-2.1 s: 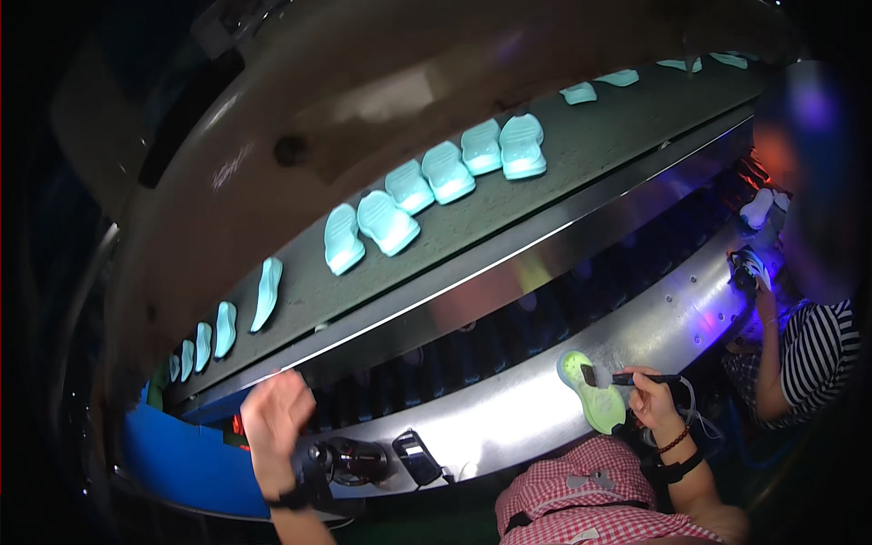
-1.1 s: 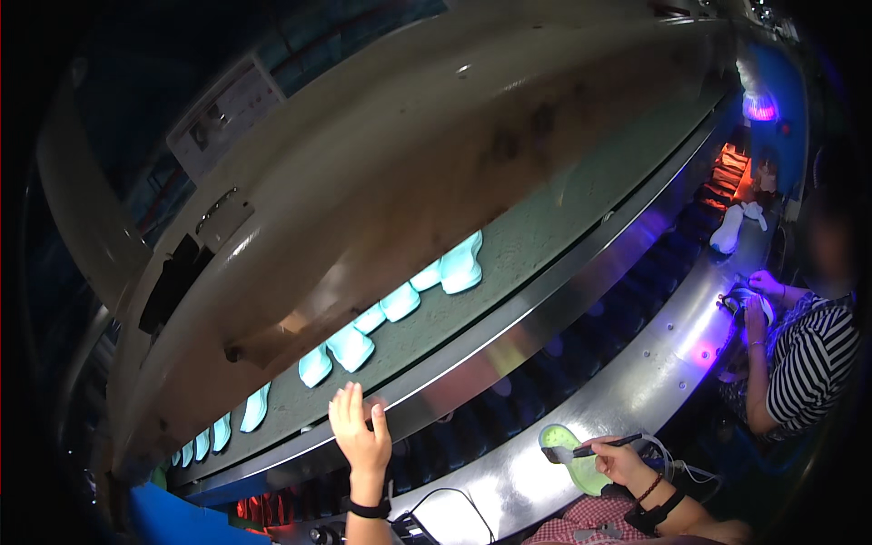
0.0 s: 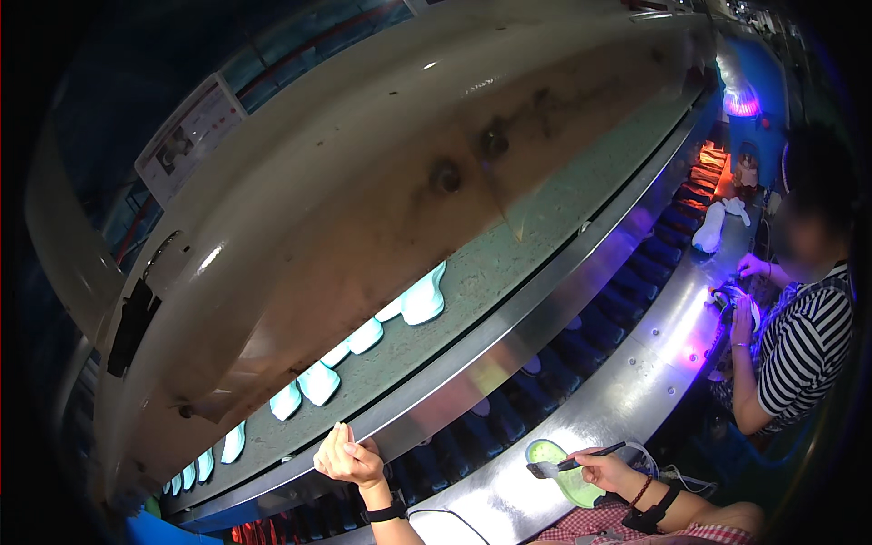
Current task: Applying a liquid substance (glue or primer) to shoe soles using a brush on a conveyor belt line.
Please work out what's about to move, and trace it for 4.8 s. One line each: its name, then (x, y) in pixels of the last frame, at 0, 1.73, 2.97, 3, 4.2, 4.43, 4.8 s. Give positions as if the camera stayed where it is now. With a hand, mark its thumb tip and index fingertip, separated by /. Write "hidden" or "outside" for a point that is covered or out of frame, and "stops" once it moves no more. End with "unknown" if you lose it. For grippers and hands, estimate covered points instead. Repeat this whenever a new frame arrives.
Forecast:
black glue brush with tube: (572, 463) hidden (592, 442) (591, 444) (602, 427) (606, 425) (597, 435)
left hand: (349, 442)/(341, 428) (359, 428)/(351, 416) (382, 258)/(375, 241) (389, 262)/(382, 244) (498, 238)/(491, 213) (421, 350)/(404, 316) (300, 428)/(276, 408)

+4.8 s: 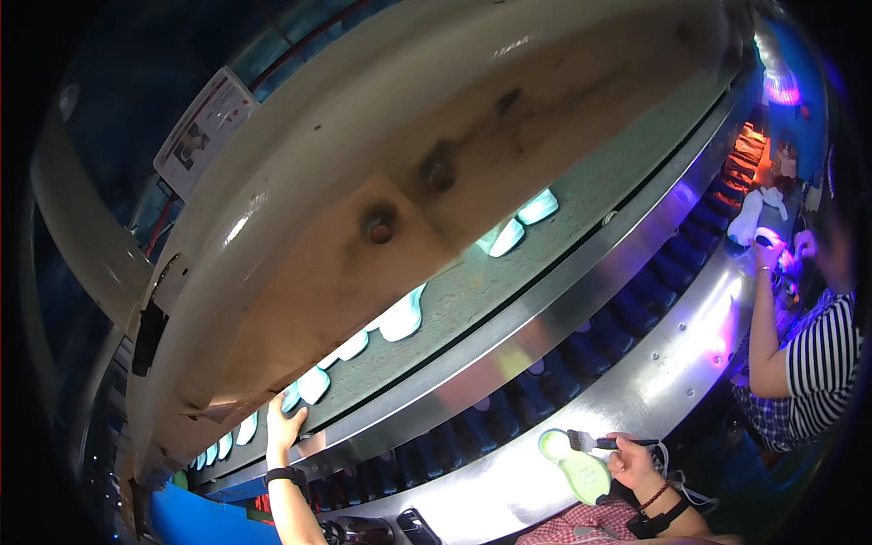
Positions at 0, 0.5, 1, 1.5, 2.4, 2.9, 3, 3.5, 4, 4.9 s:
black glue brush with tube: (606, 443) (599, 453) (591, 460) (572, 472) (518, 515) (534, 515) (536, 501) (546, 529) (555, 533) (564, 537)
light blue shoe sole: (290, 396) (305, 371) (321, 470) (435, 541) (503, 522) (491, 519) (490, 518) (468, 525) (452, 526) (521, 514)
left hand: (304, 412)/(282, 392) (320, 383)/(309, 377) (320, 481)/(317, 462) (431, 539)/(454, 515) (478, 504)/(511, 485) (462, 497)/(492, 480) (460, 498)/(491, 480) (437, 514)/(474, 487) (413, 521)/(449, 489) (495, 514)/(523, 507)
right hand: (620, 438)/(610, 437) (612, 450)/(604, 448) (594, 466)/(592, 454) (574, 478)/(570, 468) (509, 523)/(505, 510) (515, 534)/(508, 524) (519, 517)/(512, 509) (528, 543)/(519, 534) outside/(528, 542) outside

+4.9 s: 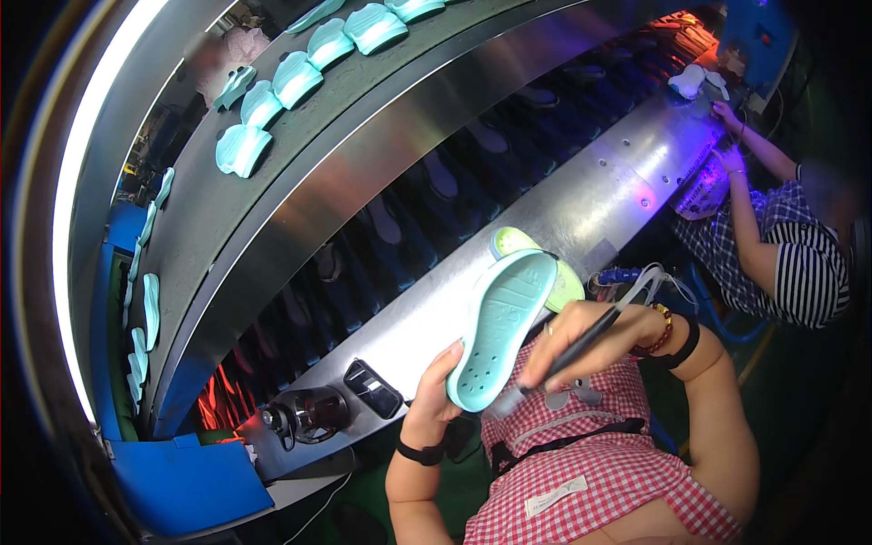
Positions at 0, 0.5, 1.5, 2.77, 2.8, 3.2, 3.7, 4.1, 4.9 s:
black glue brush with tube: (565, 357) (583, 345) (547, 374) (548, 338) (551, 347) (571, 347) (588, 335) (565, 290) (578, 273)
light blue shoe sole: (501, 327) (493, 359) (437, 356) (423, 321) (424, 320) (491, 310) (520, 346) (508, 324) (160, 275)
left hand: (457, 343)/(488, 331) (431, 374)/(467, 361) (376, 377)/(423, 318) (405, 363)/(430, 315) (405, 365)/(432, 316) (448, 330)/(485, 312) (494, 342)/(515, 338) (481, 339)/(516, 327) (167, 349)/(177, 301)
right hand: (553, 386)/(530, 382) (571, 374)/(552, 371) (529, 397)/(512, 388) (537, 375)/(518, 366) (538, 372)/(519, 363) (560, 369)/(542, 366) (594, 350)/(571, 352) (557, 308)/(542, 302) (587, 268)/(570, 264)

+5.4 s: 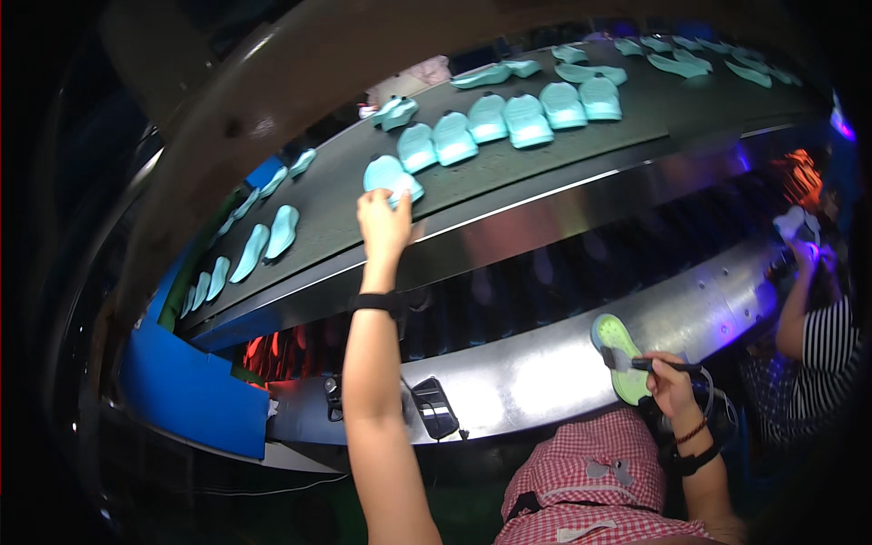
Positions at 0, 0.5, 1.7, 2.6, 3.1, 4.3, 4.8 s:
black glue brush with tube: (651, 365) (655, 316) (610, 411) (624, 407) (624, 401) (660, 401) (649, 395)
light blue shoe sole: (391, 180) (377, 348) (544, 388) (524, 374) (522, 373) (587, 396) (551, 391)
left hand: (405, 196)/(387, 189) (377, 380)/(404, 351) (508, 369)/(545, 356) (474, 374)/(522, 339) (470, 371)/(523, 334) (551, 386)/(572, 389) (510, 364)/(571, 348)
right hand: (655, 362)/(646, 355) (654, 319)/(650, 307) (599, 424)/(592, 417) (608, 424)/(596, 412) (607, 418)/(597, 404) (650, 416)/(636, 409) (641, 411)/(635, 396)

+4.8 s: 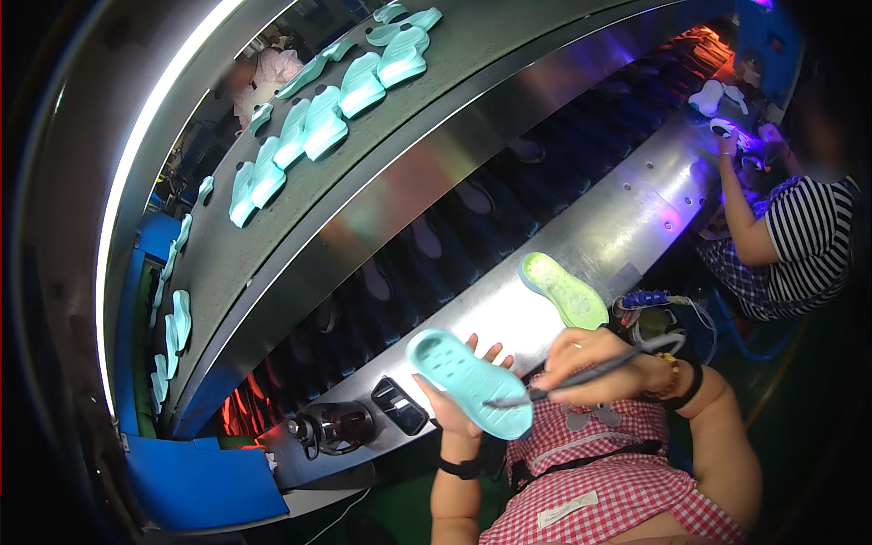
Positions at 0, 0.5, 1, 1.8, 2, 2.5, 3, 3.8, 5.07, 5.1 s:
black glue brush with tube: (565, 381) (560, 368) (589, 373) (573, 383) (575, 372) (604, 381) (624, 363) (590, 356) (617, 274) (617, 273)
light blue shoe sole: (470, 383) (478, 371) (457, 373) (470, 336) (473, 331) (548, 353) (548, 373) (514, 347) (205, 278) (205, 278)
left hand: (413, 374)/(470, 337) (419, 378)/(468, 332) (401, 400)/(434, 338) (446, 370)/(473, 329) (442, 370)/(471, 328) (517, 354)/(535, 341) (526, 370)/(542, 366) (483, 368)/(507, 351) (410, 94)/(366, 96) (407, 93)/(362, 97)
right hand: (560, 402)/(547, 389) (546, 384)/(530, 370) (569, 398)/(552, 388) (560, 402)/(542, 390) (563, 384)/(545, 374) (598, 400)/(578, 402) (623, 377)/(600, 382) (574, 370)/(561, 365) (626, 272)/(614, 269) (627, 271)/(615, 268)

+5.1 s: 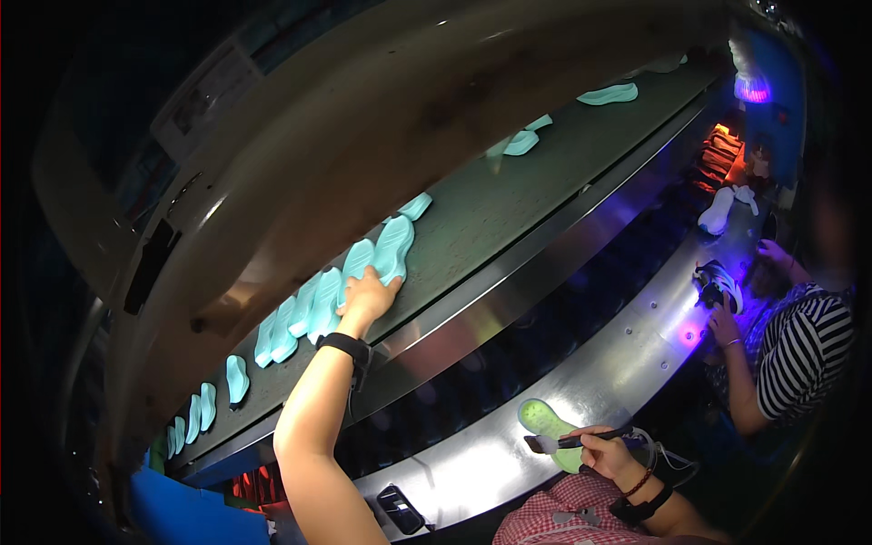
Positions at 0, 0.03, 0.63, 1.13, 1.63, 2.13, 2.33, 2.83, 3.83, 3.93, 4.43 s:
black glue brush with tube: (575, 440) (576, 439) (593, 412) (599, 414) (558, 429) (564, 434) (567, 427) (568, 421) (550, 492) (541, 466) (548, 501)
light blue shoe sole: (267, 339) (267, 339) (267, 339) hidden hidden hidden (323, 314) (398, 508) (494, 476) (505, 481) (482, 477)
light blue shoe sole: (357, 264) (358, 262) (406, 233) (451, 207) stops
light blue shoe sole: (392, 249) (394, 247) (452, 219) (497, 199) stops
left hand: (403, 279)/(370, 271) (401, 276)/(367, 271) (408, 239)/(378, 239) (431, 217)/(408, 207) (290, 358)/(276, 348) (343, 301)/(339, 301) (332, 334)/(322, 335) (398, 521)/(410, 489) (454, 469)/(489, 451) (462, 470)/(497, 453) (446, 476)/(481, 452)
right hand: (584, 438)/(573, 435) (586, 437)/(574, 434) (602, 411)/(591, 409) (607, 410)/(598, 408) (565, 425)/(556, 423) (571, 433)/(563, 429) (572, 429)/(565, 422) (570, 425)/(567, 416) (538, 505)/(529, 496) (529, 483)/(522, 473) (534, 513)/(521, 506)

